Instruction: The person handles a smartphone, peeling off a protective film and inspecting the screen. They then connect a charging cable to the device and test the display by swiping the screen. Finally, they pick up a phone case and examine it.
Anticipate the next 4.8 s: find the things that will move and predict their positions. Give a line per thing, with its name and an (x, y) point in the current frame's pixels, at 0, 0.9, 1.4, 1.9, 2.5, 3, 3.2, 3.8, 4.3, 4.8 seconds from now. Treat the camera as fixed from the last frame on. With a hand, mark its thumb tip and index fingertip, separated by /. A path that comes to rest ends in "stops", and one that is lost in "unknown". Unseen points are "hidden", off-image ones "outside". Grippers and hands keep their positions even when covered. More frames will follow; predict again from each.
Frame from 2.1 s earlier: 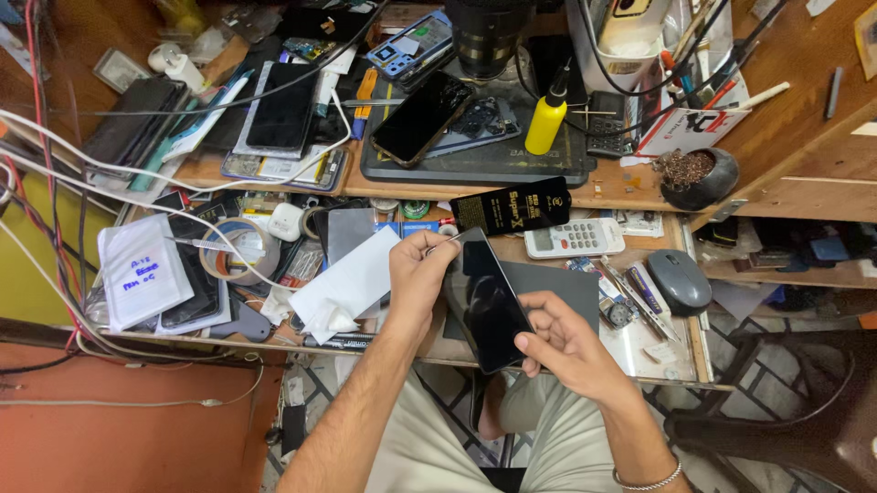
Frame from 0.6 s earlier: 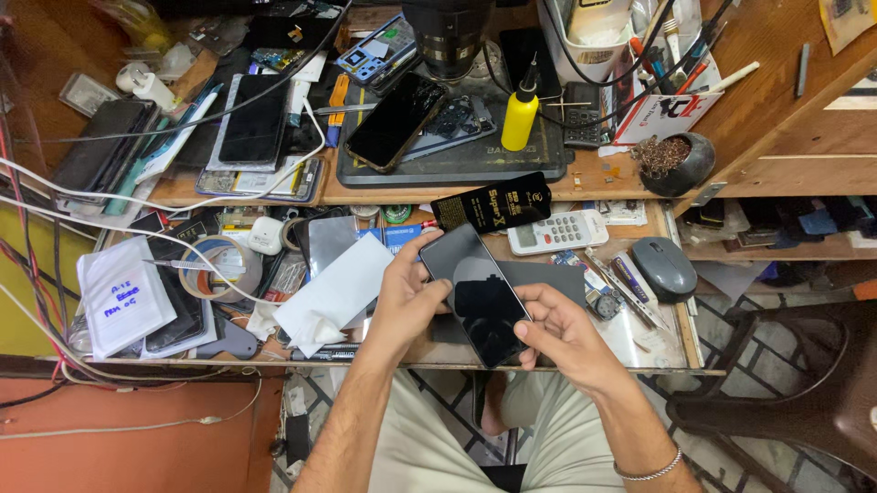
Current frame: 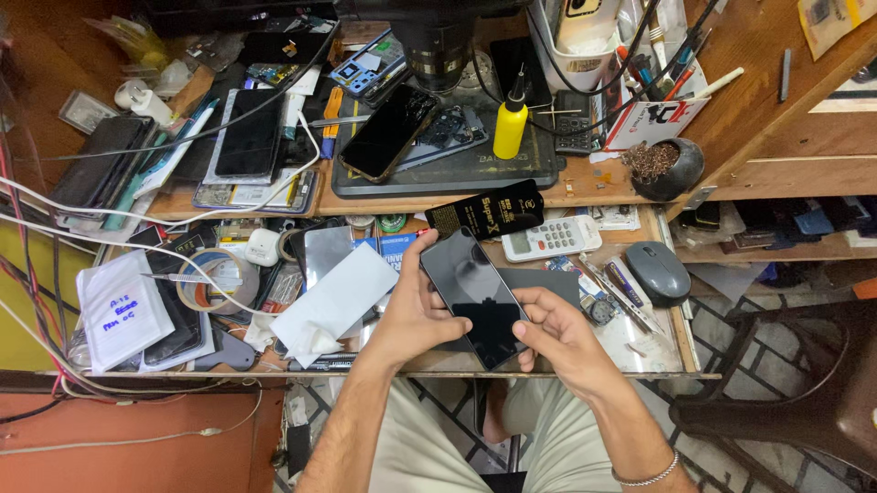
left hand: (464, 325)/(433, 232) (416, 259)/(429, 242) (417, 249)/(423, 241) (433, 242)/(431, 237) (435, 244)/(447, 232) (459, 274)/(452, 255) (456, 277)/(456, 250) (462, 286)/(470, 256) (472, 288)/(478, 261) (469, 290)/(475, 267)
right hand: (516, 325)/(505, 298) (509, 330)/(502, 301) (505, 333)/(502, 300) (508, 330)/(503, 299) (513, 326)/(504, 296) (528, 305)/(510, 282) (511, 311)/(502, 285) (492, 282)/(480, 282) (487, 297)/(476, 284) (504, 292)/(481, 282)

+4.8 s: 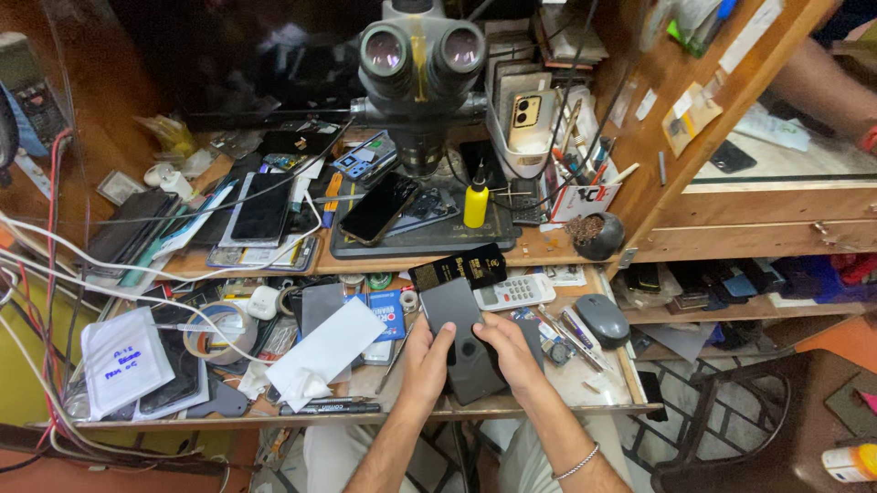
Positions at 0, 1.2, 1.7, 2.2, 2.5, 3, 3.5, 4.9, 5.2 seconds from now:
black smartphone: (463, 341) (460, 333) (459, 351) (445, 336) (443, 326) (477, 322) (482, 322) (486, 326) (520, 337)
left hand: (449, 323)/(454, 305) (460, 339)/(457, 305) (448, 331)/(448, 309) (436, 325)/(428, 303) (425, 329)/(423, 319) (450, 334)/(458, 323) (438, 323)/(459, 318) (442, 332)/(447, 319) (466, 365)/(457, 325)
right hand: (478, 326)/(460, 319) (485, 339)/(481, 345) (484, 339)/(469, 334) (494, 324)/(472, 324) (491, 338)/(500, 308) (517, 316)/(527, 285) (537, 314)/(529, 289) (538, 311)/(531, 299) (594, 319)/(594, 305)

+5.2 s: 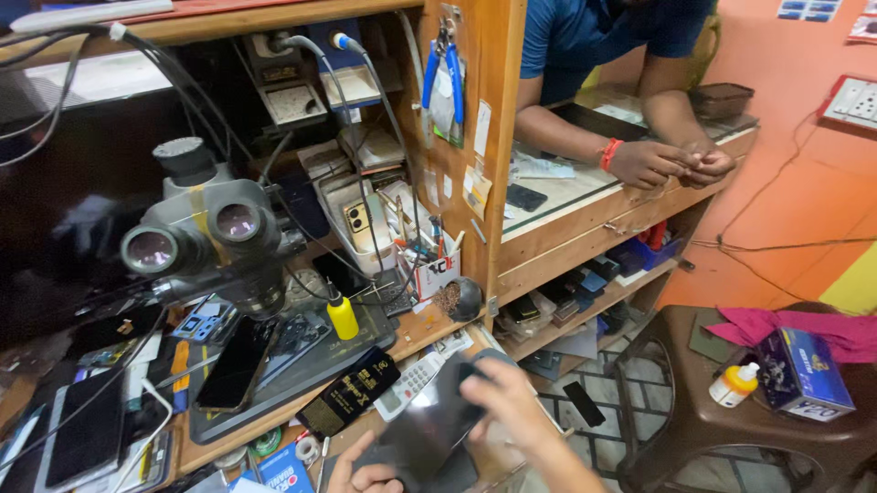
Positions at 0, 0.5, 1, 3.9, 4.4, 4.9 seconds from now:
black smartphone: (425, 427) (618, 260) (607, 194) hidden hidden hidden
left hand: (390, 481)/(368, 440) (378, 459)/(362, 432) (369, 469)/(357, 438) unknown
right hand: (473, 384)/(472, 368) (638, 286)/(640, 270) (625, 245)/(619, 234) (393, 469)/(394, 457) outside outside/(86, 491)

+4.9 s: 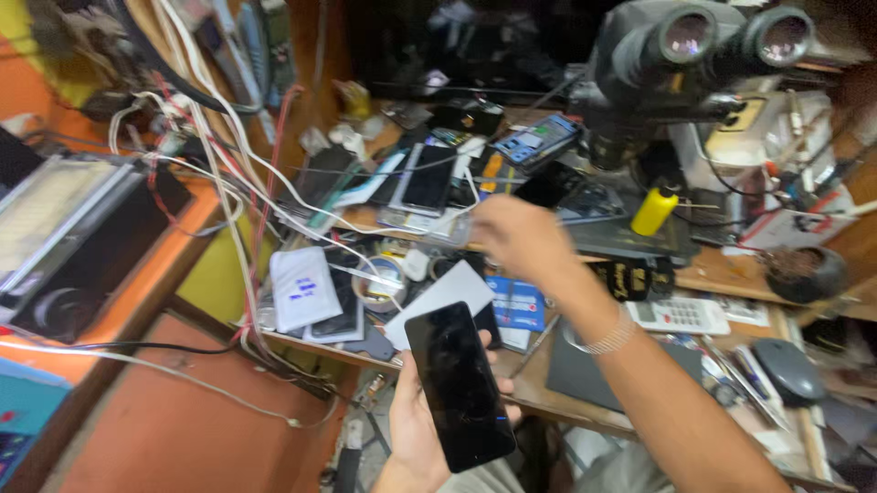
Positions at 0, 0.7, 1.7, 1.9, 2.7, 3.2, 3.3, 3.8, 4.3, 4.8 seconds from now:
black smartphone with glossy screen: (459, 386) (606, 351) (615, 359) (618, 358) (620, 355) (624, 354) (623, 353) (619, 356) (625, 346) (610, 339)
clear plastic film: hidden (646, 311) (655, 315) (663, 323) (663, 327) (669, 316) (666, 314) (662, 329) (675, 339) (796, 334)
left hand: (405, 351)/(480, 335) (599, 312)/(620, 313) (603, 318)/(626, 324) (622, 325)/(621, 306) (645, 384)/(621, 294) (644, 370)/(642, 303) (643, 371)/(638, 299) (646, 381)/(622, 292) (651, 381)/(619, 283) (600, 310)/(608, 301)
right hand: (479, 235)/(476, 217) (645, 361)/(636, 357) (648, 366)/(640, 365) (649, 367)/(641, 365) (641, 369)/(639, 366) (639, 357)/(636, 355) (638, 357)/(635, 355) (644, 367)/(640, 363) (655, 370)/(652, 358) (734, 377)/(768, 349)

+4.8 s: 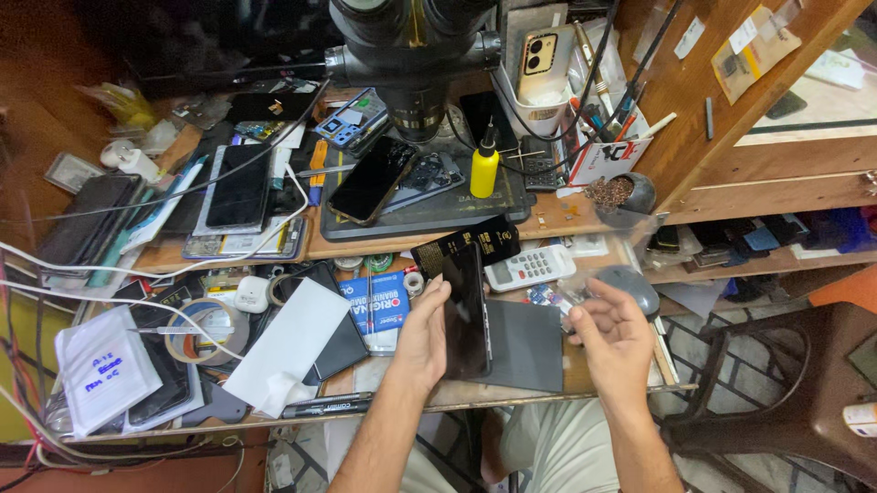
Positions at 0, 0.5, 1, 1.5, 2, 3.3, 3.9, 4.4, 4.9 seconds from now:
black smartphone with glossy screen: (466, 311) (465, 313) (498, 305) (531, 309) (539, 323) (535, 337) (536, 341) (478, 334) (436, 352)
clear plastic film: (610, 257) (603, 261) (618, 257) (640, 266) (631, 320) (620, 334) (618, 343) (651, 389) (490, 451)
left hand: (448, 286)/(459, 272) (449, 286)/(452, 256) (532, 314)/(482, 242) (546, 331)/(508, 256) (553, 337)/(526, 269) (553, 351)/(529, 293) (554, 355)/(534, 301) (513, 341)/(463, 296) (460, 355)/(409, 328)
right hand: (573, 312)/(594, 276) (564, 313)/(569, 311) (546, 287)/(548, 283) (575, 308)/(583, 296) (581, 327)/(587, 317) (578, 341)/(588, 324) (578, 336)/(588, 325) (554, 348)/(557, 338) (487, 381)/(481, 368)

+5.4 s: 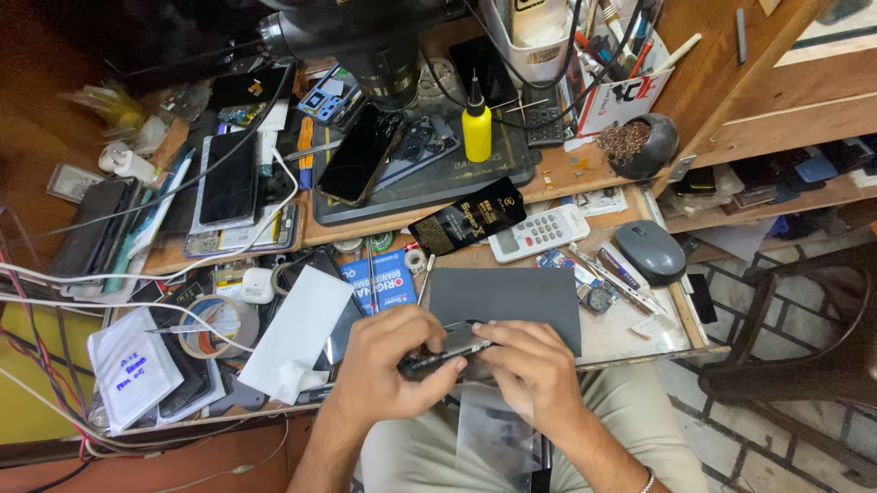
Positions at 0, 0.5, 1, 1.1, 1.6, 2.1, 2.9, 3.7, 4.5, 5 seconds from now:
black smartphone with glossy screen: (441, 356) (466, 303) (470, 304) (473, 303) (478, 304) (478, 309) (487, 310) (481, 310) (500, 261) (498, 259)
clear plastic film: (496, 425) (545, 261) (479, 233) (454, 252) (466, 243) (467, 237) (479, 238) (478, 241) (524, 258) (543, 271)
left hand: (458, 364)/(429, 352) (463, 295)/(446, 287) (454, 294)/(440, 289) (456, 299)/(444, 294) (483, 307)/(467, 298) (486, 317)/(469, 306) (477, 309)/(478, 299) (471, 305)/(470, 300) (527, 256)/(470, 208) (533, 263)/(464, 204)
right hand: (490, 362)/(490, 353) (535, 297)/(538, 274) (510, 294)/(496, 279) (497, 296)/(488, 287) (503, 308)/(499, 305) (506, 315)/(502, 309) (509, 313)/(504, 308) (504, 315)/(497, 310) (526, 282)/(522, 273) (555, 277)/(548, 261)

